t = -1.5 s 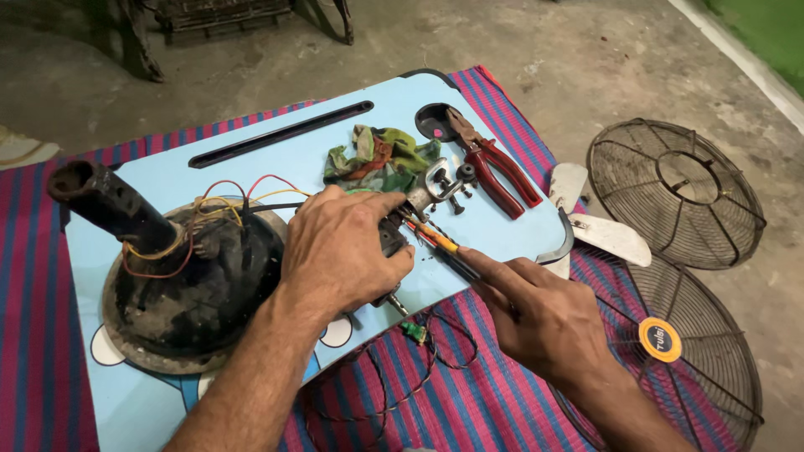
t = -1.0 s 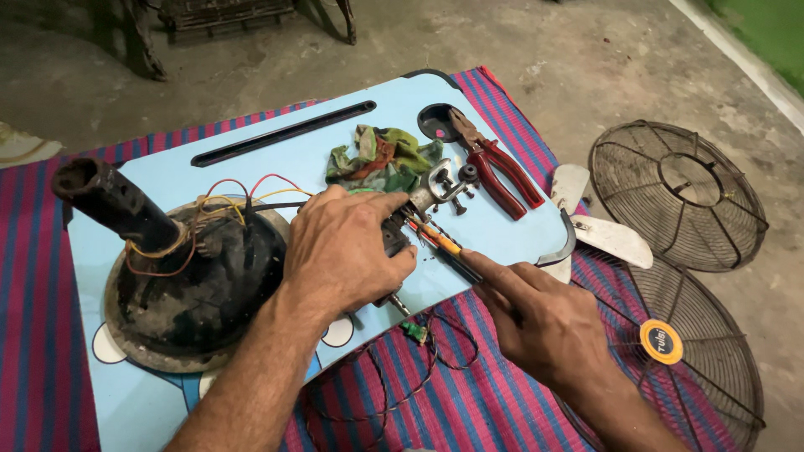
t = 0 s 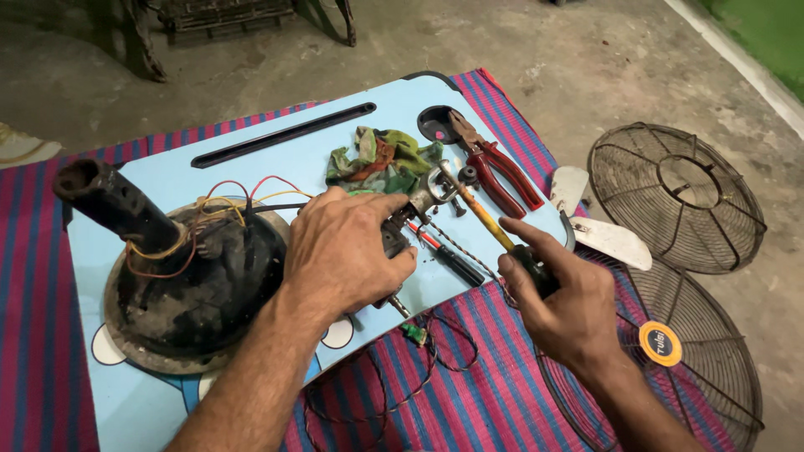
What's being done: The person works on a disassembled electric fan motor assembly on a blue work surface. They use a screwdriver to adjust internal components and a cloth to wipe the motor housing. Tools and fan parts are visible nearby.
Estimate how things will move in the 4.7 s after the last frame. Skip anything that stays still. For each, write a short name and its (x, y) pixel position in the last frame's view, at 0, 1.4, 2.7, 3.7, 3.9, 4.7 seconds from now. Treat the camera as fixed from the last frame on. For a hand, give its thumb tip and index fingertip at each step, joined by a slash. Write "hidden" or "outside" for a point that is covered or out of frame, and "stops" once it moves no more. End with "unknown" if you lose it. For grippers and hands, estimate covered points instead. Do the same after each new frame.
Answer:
yellow and green screwdriver: (505, 242) (485, 212) hidden hidden hidden hidden
metal fan neck bracket: (433, 188) (433, 188) (431, 191) (447, 199) (451, 201) (454, 202)
right hand: (505, 264)/(511, 221) (480, 226)/(487, 195) (426, 197)/(433, 147) (468, 188)/(451, 166) (469, 185)/(442, 168) (474, 190)/(445, 173)

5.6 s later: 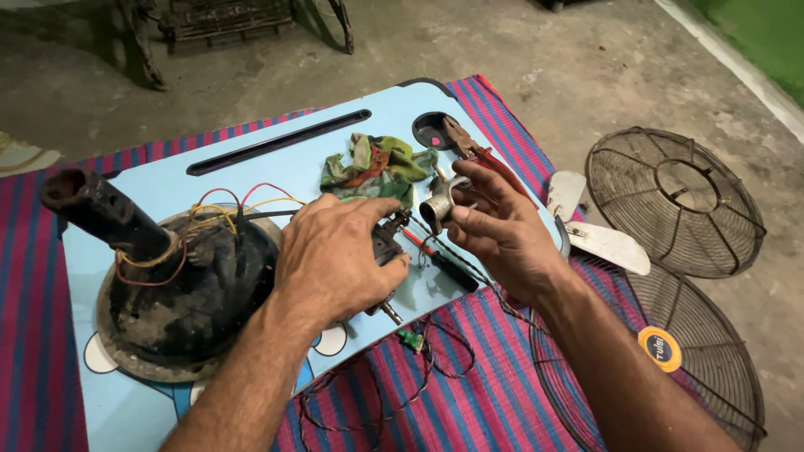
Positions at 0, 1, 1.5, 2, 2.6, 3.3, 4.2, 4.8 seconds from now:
metal fan neck bracket: (443, 202) (461, 203) (463, 205) (467, 203) (467, 198) (483, 217) (493, 222) (490, 230)
short twisted wire: (425, 247) (435, 242) (435, 242) (434, 236) (425, 221) (434, 214) (447, 215) (452, 226)
left hand: (404, 264)/(394, 203) (412, 264)/(392, 201) (414, 263)/(393, 206) (445, 258)/(429, 206) (427, 232)/(425, 195) (421, 209)/(425, 197) (426, 226)/(435, 212) (446, 225)/(433, 216)
right hand: (460, 212)/(459, 169) (458, 209)/(468, 176) (457, 208)/(472, 179) (463, 201)/(475, 178) (465, 205)/(485, 173) (455, 226)/(466, 192) (460, 222)/(473, 205) (459, 233)/(472, 218)

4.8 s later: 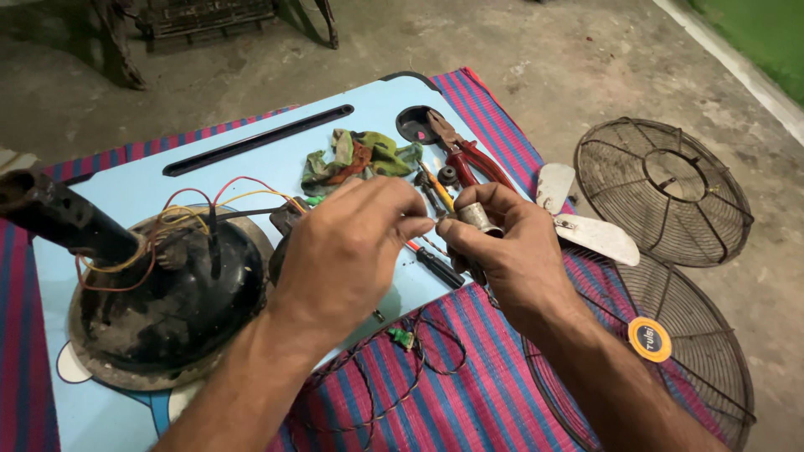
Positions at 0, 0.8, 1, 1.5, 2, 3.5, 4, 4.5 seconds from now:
metal fan neck bracket: (475, 225) (485, 251) (485, 253) (487, 255) (488, 237) (474, 225) (460, 227) (455, 233)
short twisted wire: (435, 221) (432, 224) (433, 225) (434, 227) (431, 232) (423, 217) (409, 217) (402, 222)
left hand: (427, 220)/(413, 211) (403, 230)/(415, 210) (420, 231)/(409, 212) (396, 226)/(416, 211) (418, 222)/(404, 221) (391, 221)/(407, 204) (395, 224)/(395, 204) (388, 224)/(394, 206)
right hand: (443, 228)/(456, 212) (457, 220)/(459, 206) (458, 223)/(460, 206) (462, 226)/(466, 209) (450, 238)/(464, 220) (439, 224)/(455, 207) (425, 225)/(436, 208) (416, 232)/(429, 217)

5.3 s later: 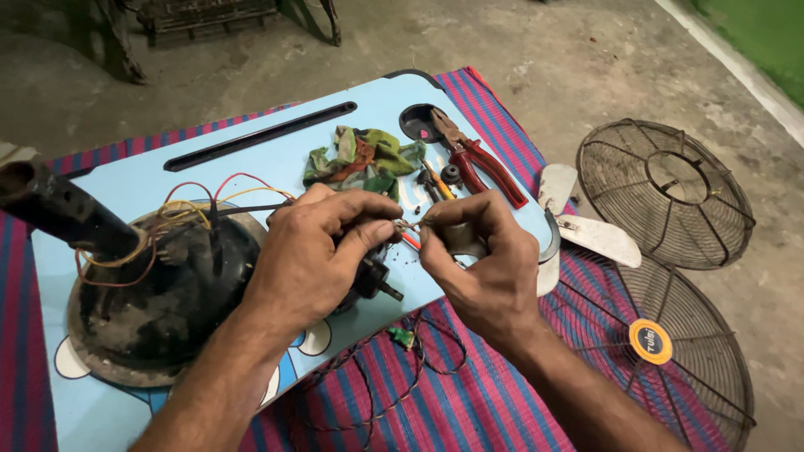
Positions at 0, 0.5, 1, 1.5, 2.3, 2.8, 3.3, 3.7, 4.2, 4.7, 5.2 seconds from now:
metal fan neck bracket: (461, 239) (458, 235) (456, 236) (454, 237) (441, 255) (430, 238) (427, 251) (421, 269) (429, 268) (428, 253) (437, 252)
short twisted wire: (408, 226) (406, 225) (403, 230) (402, 227) (401, 226) (389, 217) (398, 221) (399, 218) (407, 215) (404, 235) (407, 241)
left hand: (390, 227)/(394, 208) (391, 226)/(392, 210) (389, 227)/(392, 218) (389, 264)/(395, 217) (390, 227)/(381, 234) (384, 230)/(386, 218) (387, 238)/(399, 203) (385, 235)/(390, 201) (393, 241)/(395, 222) (389, 242)/(398, 220) (401, 258)/(403, 225)
right hand: (426, 233)/(444, 218) (422, 234)/(427, 209) (412, 236)/(417, 231) (420, 238)/(425, 221) (405, 243)/(414, 232) (402, 243)/(403, 211) (402, 232)/(398, 234) (415, 222)/(406, 227) (423, 214)/(412, 221) (416, 255)/(408, 232) (423, 251)/(417, 233)

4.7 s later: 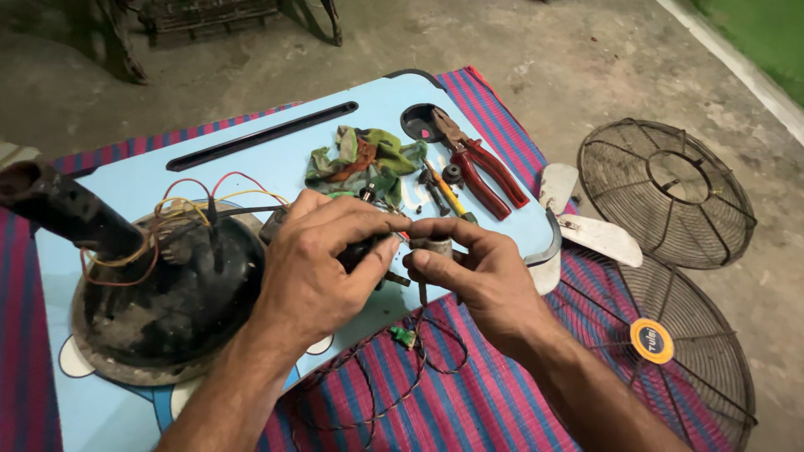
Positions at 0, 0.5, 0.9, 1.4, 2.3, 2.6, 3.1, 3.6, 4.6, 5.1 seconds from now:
metal fan neck bracket: (430, 255) (439, 254) (441, 252) (431, 252) (437, 268) (436, 266) (425, 263) (430, 262) (418, 261) (415, 266)
short twisted wire: (406, 237) (409, 243) (411, 233) (404, 236) (417, 234) (423, 233) (430, 229) (428, 232) (419, 225) (421, 235)
left hand: (391, 245)/(400, 223) (402, 260)/(404, 227) (405, 245)/(394, 239) (400, 236)/(386, 245) (401, 259)/(404, 239) (399, 252)/(397, 237) (403, 239)/(387, 236) (391, 236)/(391, 227) (420, 276)/(404, 228) (409, 273)/(405, 240)
right hand: (418, 257)/(409, 234) (424, 254)/(418, 235) (418, 255)/(421, 238) (410, 254)/(415, 235) (435, 220)/(423, 218) (440, 209)/(426, 217) (458, 213)/(448, 211) (453, 216)/(448, 191) (440, 219)/(435, 185) (435, 234)/(431, 186)

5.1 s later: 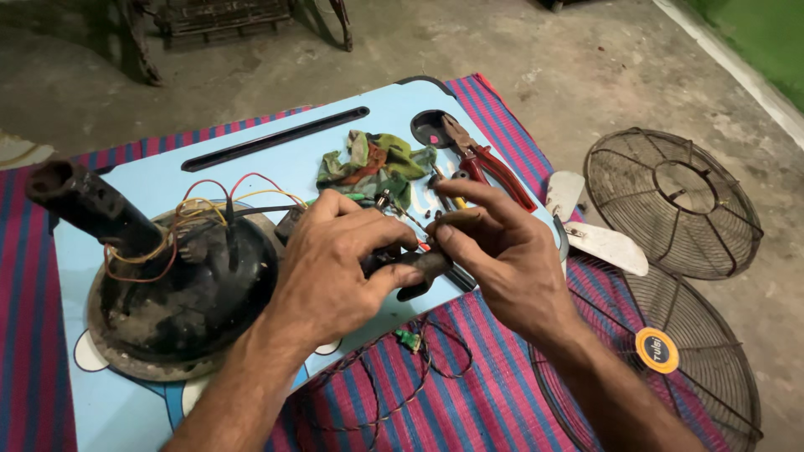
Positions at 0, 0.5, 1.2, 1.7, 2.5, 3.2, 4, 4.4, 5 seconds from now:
metal fan neck bracket: (423, 269) (423, 274) (412, 268) (406, 272) (402, 267) (382, 210) (384, 206) (400, 214) (427, 205)
short twisted wire: (430, 237) (437, 244) (430, 239) (449, 229) (436, 225) (469, 201) hidden hidden hidden
left hand: (417, 275)/(413, 243) (420, 281)/(408, 259) (432, 303)/(415, 243) (424, 306)/(421, 254) (420, 303)/(412, 252) (406, 221)/(378, 199) (398, 217)/(379, 202) (382, 208)/(376, 194) (375, 221)/(376, 204)
right hand: (444, 237)/(441, 189) (453, 224)/(449, 212) (446, 235)/(443, 211) (446, 241)/(446, 219) (484, 197)/(480, 176) (486, 184)/(490, 175) (439, 222)/(441, 196) (411, 238)/(405, 204) (435, 232)/(444, 190)

